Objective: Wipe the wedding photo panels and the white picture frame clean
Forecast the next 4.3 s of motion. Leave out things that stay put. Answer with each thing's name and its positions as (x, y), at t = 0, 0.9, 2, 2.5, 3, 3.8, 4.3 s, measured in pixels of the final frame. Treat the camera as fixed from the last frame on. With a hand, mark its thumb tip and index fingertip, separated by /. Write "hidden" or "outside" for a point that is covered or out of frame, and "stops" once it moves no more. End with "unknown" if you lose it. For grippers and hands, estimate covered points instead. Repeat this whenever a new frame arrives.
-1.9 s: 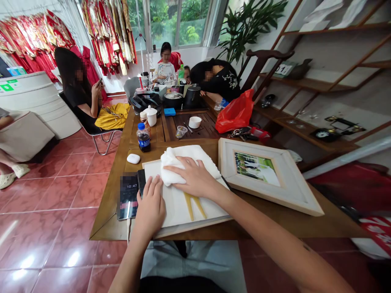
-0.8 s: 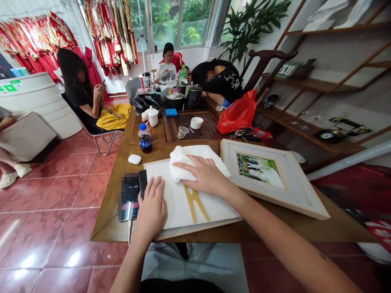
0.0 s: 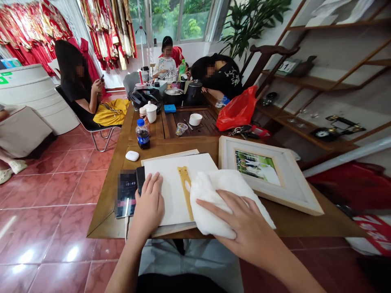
white cloth: (225, 199) (225, 191) (209, 197) (224, 195) (195, 198) (210, 187) (207, 161)
right hand: (215, 222)/(197, 200) (217, 207)/(207, 188) (194, 229)/(180, 205) (211, 215)/(198, 196) (184, 228)/(170, 205) (198, 215)/(184, 194) (197, 176)/(188, 164)

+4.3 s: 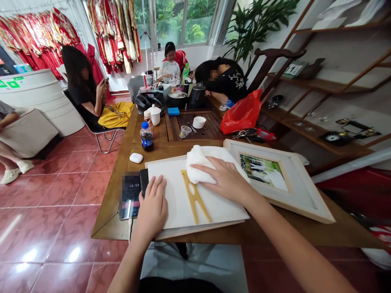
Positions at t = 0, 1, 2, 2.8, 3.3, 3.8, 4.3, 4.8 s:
white cloth: (211, 164) (212, 175) (190, 192) (174, 163) (182, 178) (190, 191) (206, 204) (204, 206)
left hand: (160, 197)/(166, 182) (160, 196)/(166, 180) (158, 198)/(160, 179) stops
right hand: (201, 179)/(191, 166) (208, 193)/(196, 177) (191, 228)/(172, 213) (168, 182)/(158, 172) (182, 210)/(166, 195) (187, 228)/(169, 209) (197, 242)/(182, 217) (190, 243)/(178, 218)

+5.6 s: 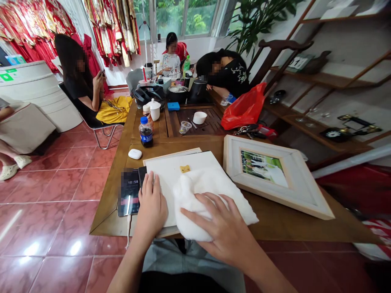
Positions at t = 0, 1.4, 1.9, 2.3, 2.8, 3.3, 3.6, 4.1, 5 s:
white cloth: (208, 202) (193, 170) (191, 166) (189, 160) (182, 159) (187, 150) (262, 143) (262, 167) (276, 178)
right hand: (190, 231)/(180, 211) (174, 190)/(170, 176) (173, 183)/(167, 169) (173, 177)/(166, 164) (167, 174)/(159, 161) (188, 163)/(179, 150) (251, 162)/(248, 144) (257, 177)/(248, 167) (187, 223)/(185, 203)

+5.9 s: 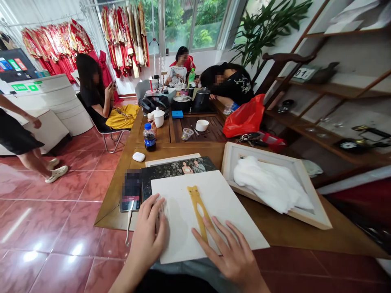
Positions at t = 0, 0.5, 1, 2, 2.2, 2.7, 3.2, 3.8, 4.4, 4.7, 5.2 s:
wedding portrait panel with white back and yellow stand: (203, 213) (211, 220) (323, 207) (196, 216) (196, 216) (196, 215) (193, 201) (191, 188) stops
left hand: (161, 216)/(165, 200) (151, 212)/(159, 202) (162, 216)/(169, 206) (156, 230)/(152, 209) (155, 231)/(151, 210) (162, 240)/(156, 213) (186, 242)/(184, 216) (184, 222)/(181, 200) (178, 228)/(178, 205) (180, 226)/(180, 201) (226, 156)/(223, 151)
right hand: (211, 241)/(193, 230) (235, 247)/(221, 244) (370, 275)/(344, 211) (207, 238)/(208, 218) (206, 237)/(206, 217) (201, 234)/(201, 220) (202, 231)/(203, 212) (209, 237)/(209, 222) (216, 227)/(220, 215) (251, 237)/(255, 226) (308, 184)/(311, 181)

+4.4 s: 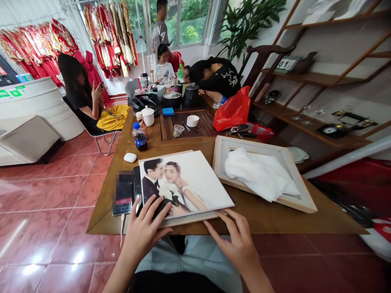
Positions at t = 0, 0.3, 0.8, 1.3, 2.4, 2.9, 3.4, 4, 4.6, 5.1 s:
white cloth: (259, 173) (259, 173) (259, 173) (254, 168) (258, 170) (185, 187) (187, 192) (186, 190) (203, 189) (189, 197)
white picture frame: (258, 170) (258, 170) (258, 170) (255, 165) (255, 162) (186, 180) stops
left hand: (173, 227)/(171, 204) (173, 226)/(172, 201) (215, 151)/(213, 146) (224, 155)/(219, 151) (205, 147)/(197, 140) (150, 174)/(144, 171) (150, 177)/(147, 169) (151, 192)/(152, 175) stops
right hand: (210, 222)/(213, 210) (243, 228)/(245, 217) (293, 171)/(296, 168) unknown

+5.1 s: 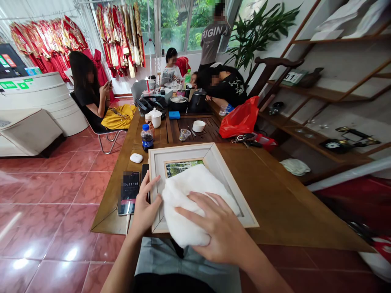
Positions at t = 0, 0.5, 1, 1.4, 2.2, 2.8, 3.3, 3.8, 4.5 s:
white cloth: (197, 202) (214, 202) (212, 203) (226, 201) (231, 202) (198, 208) (231, 202) (200, 207) (208, 207)
right hand: (194, 236)/(176, 209) (204, 234)/(188, 208) (204, 234)/(188, 207) (210, 229)/(198, 205) (225, 223)/(218, 203) (183, 236)/(174, 210) (209, 227)/(204, 204) (184, 235)/(177, 210) (185, 235)/(181, 209)

